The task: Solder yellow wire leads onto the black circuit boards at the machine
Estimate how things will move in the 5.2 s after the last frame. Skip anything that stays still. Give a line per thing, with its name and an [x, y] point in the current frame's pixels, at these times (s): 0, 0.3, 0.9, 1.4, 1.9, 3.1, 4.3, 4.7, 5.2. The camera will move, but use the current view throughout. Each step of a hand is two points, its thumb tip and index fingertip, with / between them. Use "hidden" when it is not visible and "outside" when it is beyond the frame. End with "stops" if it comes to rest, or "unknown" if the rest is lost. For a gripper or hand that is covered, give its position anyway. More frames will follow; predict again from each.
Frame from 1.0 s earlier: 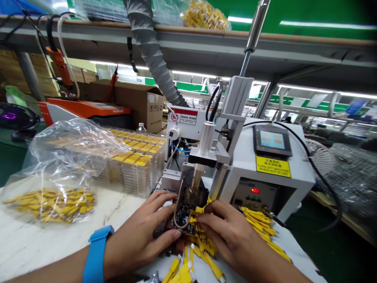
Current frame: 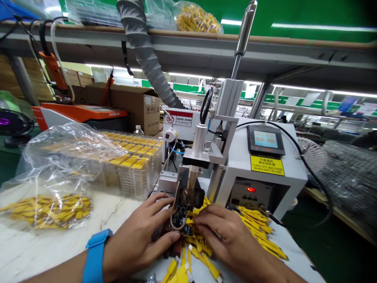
black circuit board panel with yellow leads: [181, 222] [182, 222] [178, 236] [176, 237] [179, 222] [185, 224] [181, 221] stops
left hand: [175, 233]/[184, 214] [174, 236]/[182, 214] [174, 253]/[179, 209] [177, 265]/[181, 211] [177, 236]/[183, 206] [177, 232]/[189, 209] [177, 232]/[184, 212] stops
right hand: [203, 225]/[191, 226] [203, 225]/[190, 227] [202, 239]/[191, 242] [200, 239]/[192, 244] [200, 225]/[188, 225] [202, 226]/[190, 226] stops

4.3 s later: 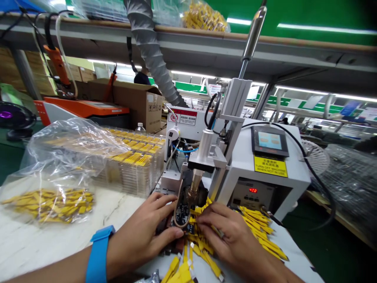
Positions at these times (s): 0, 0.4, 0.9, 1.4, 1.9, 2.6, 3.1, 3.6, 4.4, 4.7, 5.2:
black circuit board panel with yellow leads: [184, 219] [184, 220] [183, 220] [183, 220] [184, 220] [181, 232] [184, 241] [177, 272] outside outside outside
stack of black circuit boards with yellow leads: [167, 276] [167, 276] [167, 276] [167, 276] [167, 276] [167, 276] [167, 276] [167, 276] [167, 276] [167, 276] outside
left hand: [179, 230]/[186, 210] [179, 229]/[185, 211] [178, 230]/[185, 208] [178, 230]/[184, 207] [178, 228]/[189, 209] [182, 254]/[183, 211] [161, 201]/[168, 187] [156, 193]/[155, 200] outside outside outside
right hand: [205, 224]/[194, 226] [205, 224]/[194, 227] [205, 224]/[194, 225] [204, 224]/[191, 223] [203, 224]/[191, 224] [202, 237]/[196, 242] [206, 240]/[204, 248] unknown

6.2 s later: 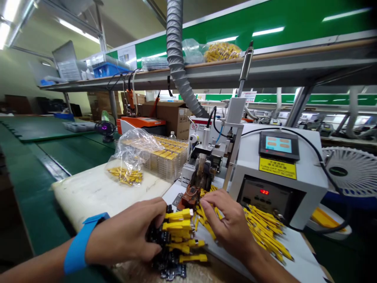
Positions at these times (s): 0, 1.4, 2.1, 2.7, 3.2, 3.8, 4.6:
stack of black circuit boards with yellow leads: [168, 242] [162, 239] [167, 243] [165, 237] [169, 243] [167, 246] [168, 253]
left hand: [149, 248]/[155, 230] [142, 256]/[162, 208] [155, 258]/[170, 220] [157, 254]/[171, 211] [158, 260]/[171, 216] [155, 259]/[172, 216] [164, 276]/[179, 219]

